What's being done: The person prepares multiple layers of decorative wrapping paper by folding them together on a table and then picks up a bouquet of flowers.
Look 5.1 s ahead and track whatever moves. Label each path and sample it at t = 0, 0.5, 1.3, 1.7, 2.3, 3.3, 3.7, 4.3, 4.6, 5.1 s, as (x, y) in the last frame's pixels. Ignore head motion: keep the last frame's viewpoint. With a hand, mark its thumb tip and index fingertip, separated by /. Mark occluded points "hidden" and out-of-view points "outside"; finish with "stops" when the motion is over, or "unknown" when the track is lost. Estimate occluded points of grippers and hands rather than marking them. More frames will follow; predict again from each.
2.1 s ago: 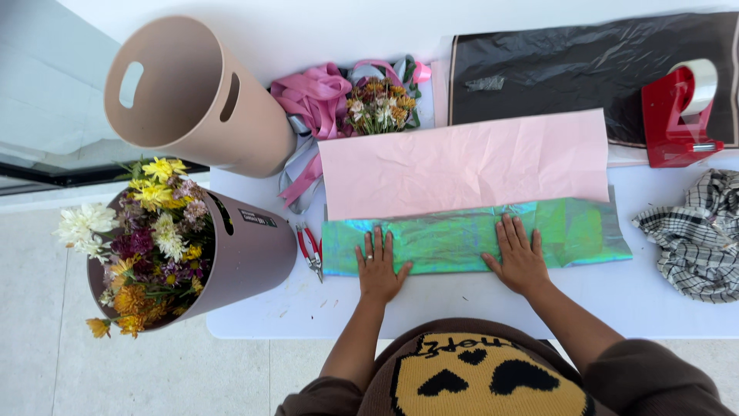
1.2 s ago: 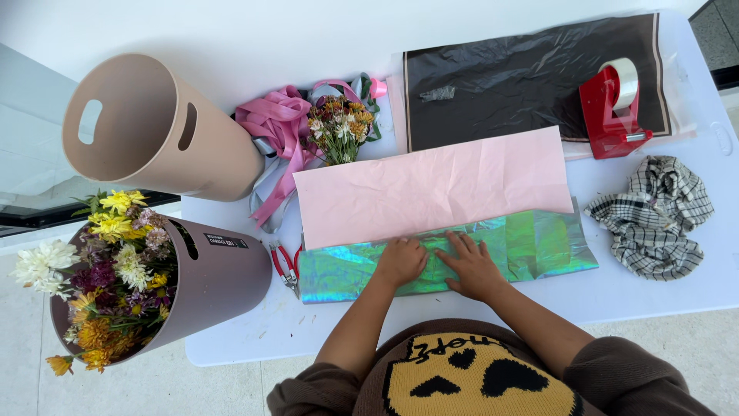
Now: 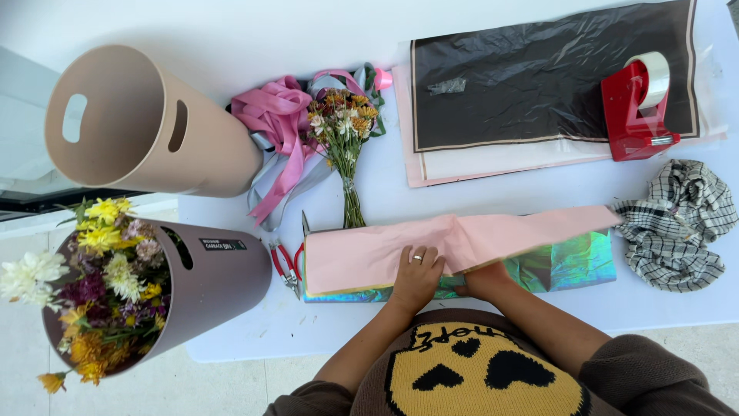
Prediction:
pink wrapping paper with gold edge: (453, 245) (449, 245) (452, 248) (450, 249) (456, 253) (458, 255) (462, 254) (457, 256) stops
iridescent wrapping paper with grey back: (460, 284) (463, 282) (455, 286) (448, 286) (457, 293) (464, 295) (469, 297) stops
left hand: (439, 262)/(441, 261) (435, 276)/(440, 251) (436, 275)/(423, 239) (444, 258)/(422, 245) (437, 265)/(433, 232) (456, 270)/(446, 232) (445, 270)/(427, 237) (404, 279)/(369, 251) (397, 286)/(369, 257) (397, 304)/(370, 276)
right hand: (454, 292)/(462, 263) (476, 296)/(495, 254) (586, 247)/(591, 233) (586, 245)/(594, 235) (580, 207)/(584, 219) (525, 232)/(533, 209) (472, 268)/(481, 232) (465, 270)/(475, 234) (419, 301)/(422, 263) (442, 278)/(446, 256)

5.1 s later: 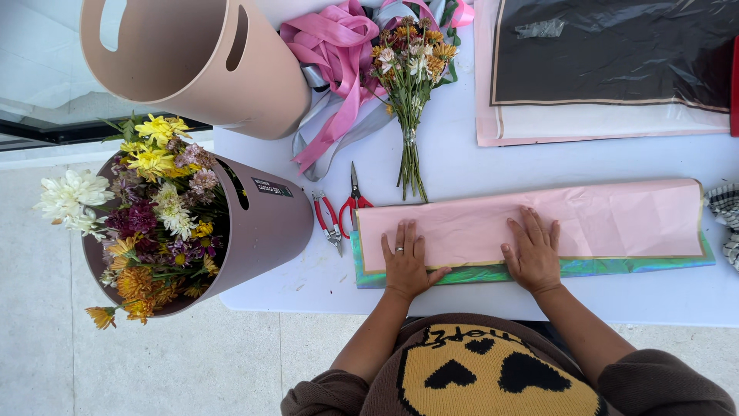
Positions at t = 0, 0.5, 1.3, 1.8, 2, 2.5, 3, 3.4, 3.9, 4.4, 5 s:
pink wrapping paper with gold edge: (529, 224) (522, 229) (520, 236) (516, 232) (516, 233) (513, 232) (514, 230) (536, 234) (569, 224) (554, 228) (562, 216)
iridescent wrapping paper with grey back: (531, 270) (524, 273) (518, 279) (515, 278) (512, 278) (515, 277) (525, 274) (542, 276) (562, 266) (550, 272) (545, 246)
left hand: (451, 267)/(422, 235) (442, 261)/(448, 225) (471, 271)/(454, 229) (470, 260)/(451, 235) (465, 254)/(450, 242) (474, 258)/(464, 219) (486, 259)/(468, 219) (501, 249)/(491, 208) (505, 225)/(488, 193) (473, 236)/(443, 212) (537, 247)/(537, 224)
right hand: (502, 244)/(508, 221) (486, 252)/(490, 229) (487, 258)/(497, 230) (495, 251)/(493, 218) (493, 244)/(491, 219) (483, 252)/(475, 223) (556, 210)/(559, 178) (575, 210)/(584, 180) (537, 237)/(536, 203) (524, 240)/(525, 208) (544, 248)/(535, 231)

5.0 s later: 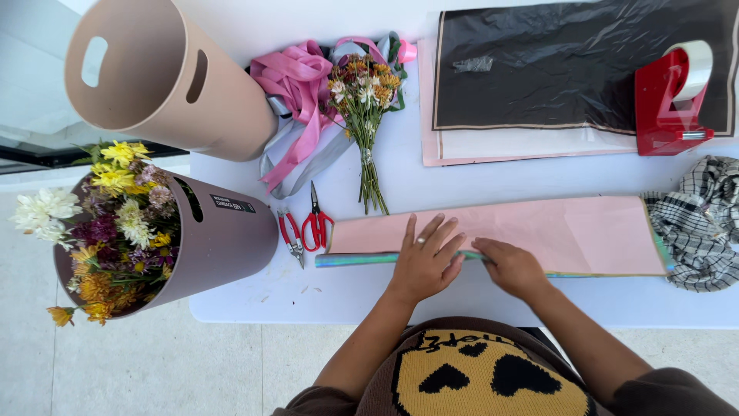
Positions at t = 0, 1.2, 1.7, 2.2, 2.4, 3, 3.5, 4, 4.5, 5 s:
pink wrapping paper with gold edge: (491, 229) hidden hidden hidden hidden (474, 199) (476, 195) (478, 191) (474, 203) (474, 203)
iridescent wrapping paper with grey back: (478, 257) (483, 198) (499, 200) (493, 199) (495, 191) (471, 235) (466, 245) (472, 228) (479, 228) (485, 251)
left hand: (462, 256)/(462, 236) (447, 200)/(435, 198) (437, 188)/(439, 193) (427, 191)/(436, 193) (442, 187)/(438, 177) (436, 202)/(451, 193) (444, 210)/(449, 204) (442, 222)/(440, 195) (441, 229)/(445, 212) (439, 280)/(439, 259)
right hand: (485, 259)/(476, 243) (527, 184)/(529, 174) (535, 183)/(540, 178) (530, 187)/(531, 171) (532, 177)/(535, 160) (461, 279)/(459, 287) (469, 264)/(465, 247) (482, 248)/(482, 226) (463, 272)/(479, 239) (475, 302)/(483, 289)

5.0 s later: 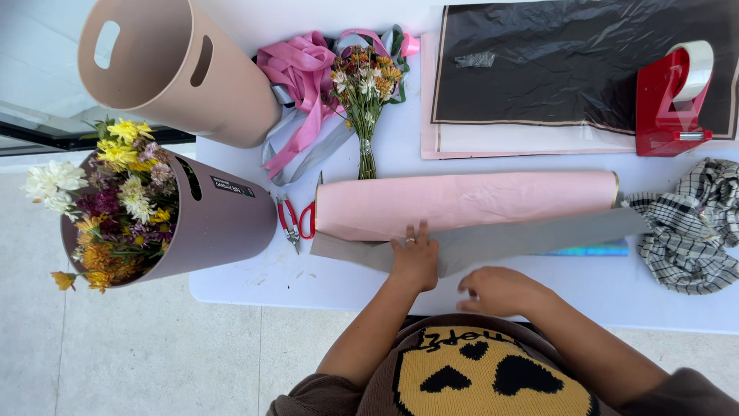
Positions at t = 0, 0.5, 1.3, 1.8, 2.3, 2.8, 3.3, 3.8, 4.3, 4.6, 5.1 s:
pink wrapping paper with gold edge: (466, 200) (467, 220) (474, 206) (476, 202) (477, 201) (483, 193) (482, 189) (482, 191) (477, 184) stops
iridescent wrapping paper with grey back: (473, 245) (469, 270) (480, 264) (481, 260) (481, 258) (511, 249) (502, 248) (494, 245) (482, 242) (482, 227) (478, 227)
left hand: (427, 272)/(428, 251) (440, 255)/(427, 251) (463, 260)/(443, 241) (443, 270)/(441, 234) (409, 283)/(404, 240) (387, 275)/(384, 237) (363, 243)/(362, 239) (411, 259)/(416, 236) (429, 250)/(440, 234) (416, 222)/(417, 219) (408, 219)/(408, 212)
right hand: (460, 294)/(470, 283) (475, 250)/(476, 241) (478, 244)/(487, 237) (492, 251)/(494, 227) (489, 231)/(493, 221) (453, 236)/(452, 230) (458, 225)/(461, 224) (451, 221)/(456, 221) (471, 267)/(480, 224) (521, 229)/(510, 216) (511, 226)/(508, 221)

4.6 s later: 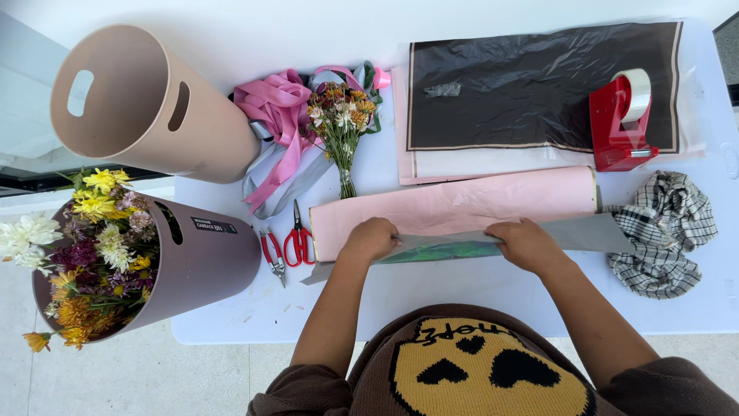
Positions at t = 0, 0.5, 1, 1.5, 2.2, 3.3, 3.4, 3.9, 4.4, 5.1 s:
iridescent wrapping paper with grey back: (462, 245) (458, 245) (458, 257) (460, 247) (463, 238) (471, 236) (480, 235) (472, 241) (449, 247) (446, 252)
left hand: (399, 245)/(399, 242) (391, 242)/(391, 235) (387, 271)/(388, 271) (378, 258)/(374, 257) (382, 234)/(381, 230) (326, 252)/(315, 247) (329, 256)/(316, 254) (320, 260)/(320, 260) (358, 263)/(355, 245) (409, 272)/(411, 254)
right hand: (499, 244)/(488, 232) (489, 242)/(486, 237) (494, 260)/(489, 254) (522, 236)/(521, 238) (510, 230)/(509, 232) (520, 223)/(521, 230) (525, 223)/(526, 228) (526, 226)/(527, 230) (497, 238)/(503, 241) (476, 270)/(475, 246)

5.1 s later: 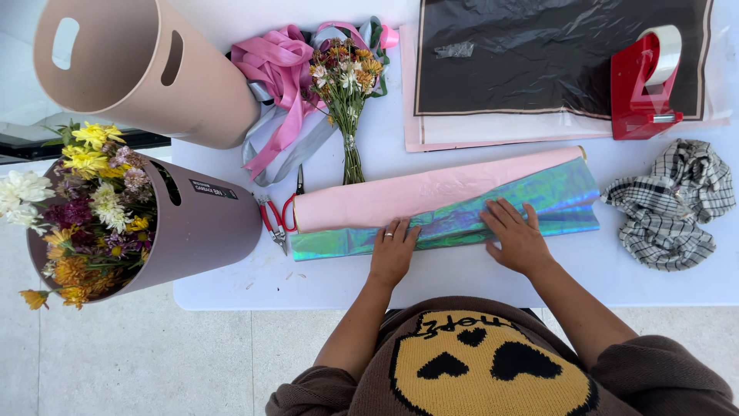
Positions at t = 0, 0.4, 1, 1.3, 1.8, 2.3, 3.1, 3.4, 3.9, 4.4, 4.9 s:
pink wrapping paper with gold edge: (439, 190) (439, 190) (447, 180) (445, 175) (450, 175) (444, 177) (442, 170) (460, 168) (508, 176) (522, 171) (484, 171)
iridescent wrapping paper with grey back: (453, 224) (452, 228) (447, 230) (446, 227) (454, 223) (474, 220) (465, 220) (470, 219) (493, 236) (503, 227) (484, 221)
left hand: (414, 244)/(416, 226) (401, 226)/(406, 215) (408, 234)/(389, 229) (407, 221)/(388, 222) (414, 222)/(401, 217) (353, 227)/(343, 224) (405, 196)/(408, 178) (424, 184)/(428, 175) (465, 204)/(462, 198) (499, 189)/(497, 179) (466, 233)/(473, 209)
right hand: (483, 243)/(483, 218) (507, 222)/(508, 216) (496, 214)/(514, 208) (494, 213)/(520, 210) (461, 215)/(461, 201) (467, 203)/(473, 198) (465, 210)/(482, 205) (456, 230)/(471, 213) (484, 234)/(521, 217) (484, 237)/(512, 215) (473, 232)/(495, 207)

